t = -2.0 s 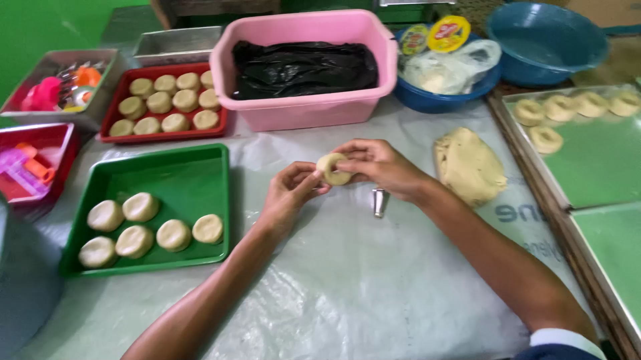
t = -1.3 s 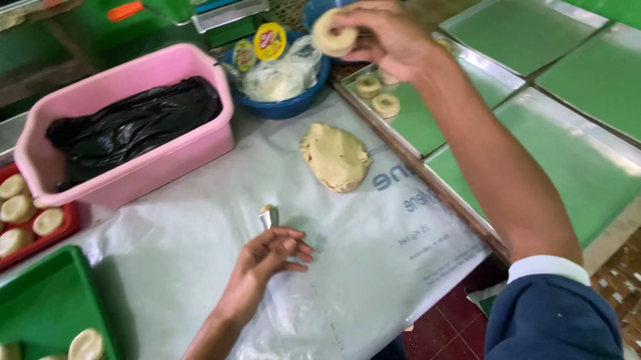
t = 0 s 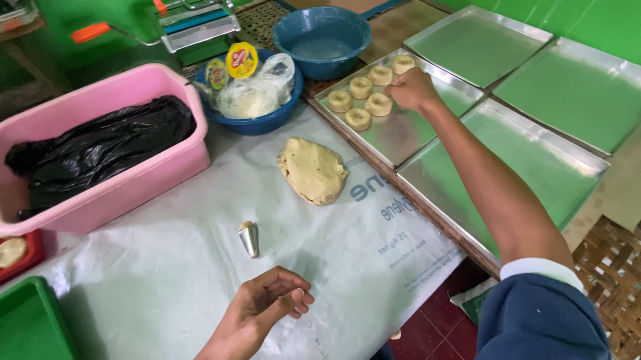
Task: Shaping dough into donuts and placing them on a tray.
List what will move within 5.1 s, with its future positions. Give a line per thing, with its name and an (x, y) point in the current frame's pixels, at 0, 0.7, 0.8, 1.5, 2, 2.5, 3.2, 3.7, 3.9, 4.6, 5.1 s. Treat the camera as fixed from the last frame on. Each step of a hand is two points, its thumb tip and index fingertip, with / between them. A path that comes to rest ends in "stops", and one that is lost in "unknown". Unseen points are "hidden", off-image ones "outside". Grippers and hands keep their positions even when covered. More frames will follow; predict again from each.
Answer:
round dough piece: outside outside outside outside outside outside (172, 251) (184, 245) (191, 253) (196, 251) (197, 252)
metal piping nozzle: (248, 239) (248, 239) (248, 239) (248, 239) (248, 239) (248, 239) (248, 239) (248, 239) (248, 239) (245, 254) (176, 242)
left hand: (299, 295)/(308, 294) (213, 334)/(221, 335) (198, 328)/(206, 321) (176, 319)/(203, 313) (170, 330)/(189, 329) (161, 335)/(188, 312) (151, 280)/(171, 268) (171, 249)/(178, 251) (187, 258)/(182, 256) (202, 269)/(177, 247) (202, 271)/(182, 247)
right hand: (387, 92)/(401, 100) (201, 178)/(199, 178) (159, 228)/(153, 228) outside outside outside (163, 251)/(152, 237) (199, 218)/(200, 214) (219, 230)/(228, 218) (226, 250)/(230, 245) (174, 250)/(156, 237)

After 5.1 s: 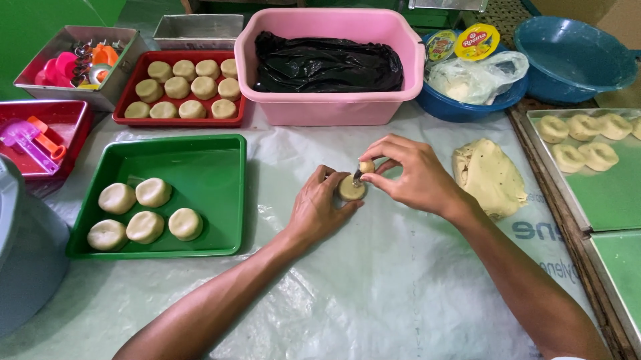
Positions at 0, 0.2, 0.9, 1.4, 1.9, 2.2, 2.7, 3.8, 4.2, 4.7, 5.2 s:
metal piping nozzle: (362, 172) (359, 175) (358, 179) (357, 184) (354, 182) (353, 183) (353, 184) (355, 179) (354, 183) (357, 178) (369, 158)
left hand: (357, 205)/(350, 178) (356, 206)/(349, 179) (360, 203)/(348, 174) (361, 201)/(350, 178) (362, 203)/(348, 181) (362, 203)/(348, 181) (362, 205)/(347, 185) (360, 203)/(351, 174) (360, 203)/(351, 176) (361, 203)/(351, 174) (360, 203)/(353, 163)
right hand: (366, 177)/(362, 159) (363, 180)/(357, 165) (369, 179)/(359, 179) (365, 183)/(355, 183) (361, 179)/(352, 180) (361, 183)/(352, 182) (358, 184)/(351, 183) (353, 187)/(362, 174) (350, 190)/(353, 180) (352, 185)/(353, 174) (366, 159)/(371, 148)

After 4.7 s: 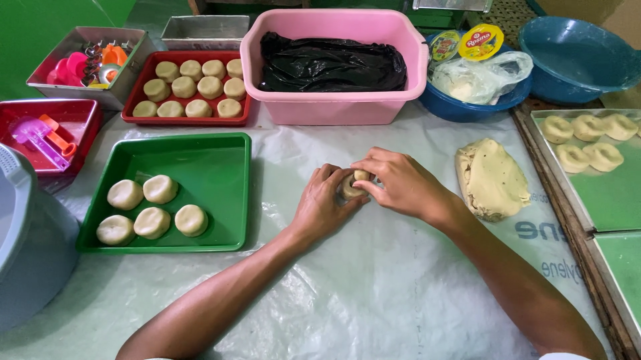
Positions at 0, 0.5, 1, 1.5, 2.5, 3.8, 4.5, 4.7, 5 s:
metal piping nozzle: (361, 177) (372, 157) (376, 157) (377, 166) (379, 165) (374, 166) (374, 171) (373, 171) (371, 178)
left hand: (364, 201)/(355, 173) (364, 202)/(356, 161) (360, 202)/(367, 166) (360, 202)/(363, 175) (355, 203)/(368, 166) (350, 189)/(354, 168) (350, 192)/(349, 179) (352, 188)/(346, 165) (351, 183)/(342, 155)
right hand: (356, 184)/(356, 172) (370, 158)/(375, 146) (385, 149)/(383, 149) (385, 156)/(381, 156) (384, 157)/(379, 158) (382, 156)/(378, 155) (368, 166)/(366, 156) (364, 179)/(360, 169) (362, 182)/(361, 175)

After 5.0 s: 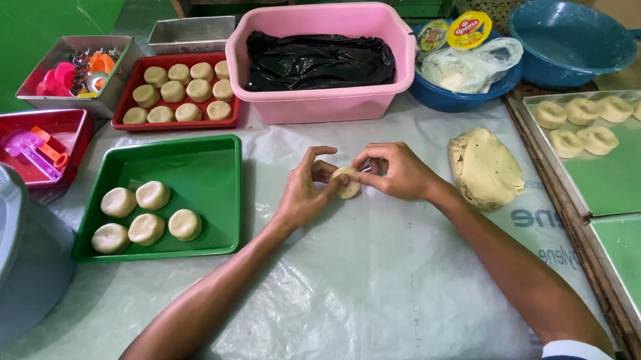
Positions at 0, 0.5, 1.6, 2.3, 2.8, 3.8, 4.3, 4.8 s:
round dough piece: (347, 182) (350, 170) (348, 170) (350, 166) (459, 83) (638, 147) (630, 150) (630, 150)
left hand: (345, 179)/(334, 152) (338, 172)/(326, 146) (342, 173)/(324, 142) (329, 162)/(316, 141) (345, 182)/(341, 162) (303, 177)/(304, 168) (297, 176)/(303, 174) (346, 193)/(347, 189)
right hand: (355, 178)/(354, 171) (355, 163)/(353, 156) (352, 160)/(348, 159) (359, 154)/(354, 156) (471, 69)/(452, 72) outside/(636, 148) outside/(635, 143) (501, 116)/(512, 130)

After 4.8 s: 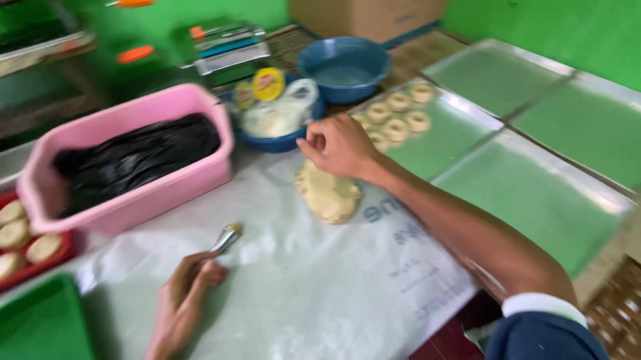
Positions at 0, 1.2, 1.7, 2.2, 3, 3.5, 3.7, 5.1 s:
round dough piece: hidden outside outside outside (221, 265) (224, 267) stops
metal piping nozzle: (226, 238) (226, 238) (226, 238) (226, 238) (227, 238) (228, 238) (228, 239) (204, 265)
left hand: (211, 266)/(218, 258) (248, 282)/(245, 268) (224, 297)/(228, 285) (142, 310)/(138, 299) (210, 273)/(200, 256) (224, 292)/(206, 258) (221, 291)/(200, 260) (224, 291)/(204, 266)
right hand: (302, 144)/(317, 152) outside outside outside (207, 264)/(200, 261) (230, 247)/(221, 235) (232, 248)/(222, 235) (199, 275)/(186, 271)

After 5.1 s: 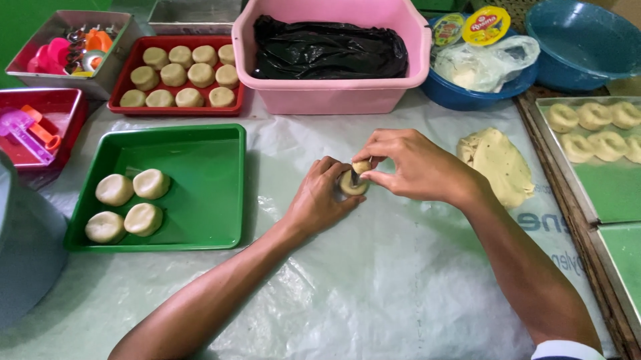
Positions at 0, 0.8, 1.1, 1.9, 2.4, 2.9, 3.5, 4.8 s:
right hand: (367, 176)/(357, 167) (362, 174)/(359, 169) (367, 180)/(361, 178) (361, 179)/(363, 174) (353, 181)/(363, 176) (365, 177)/(367, 171) (359, 186)/(355, 181) (353, 179)/(358, 173)

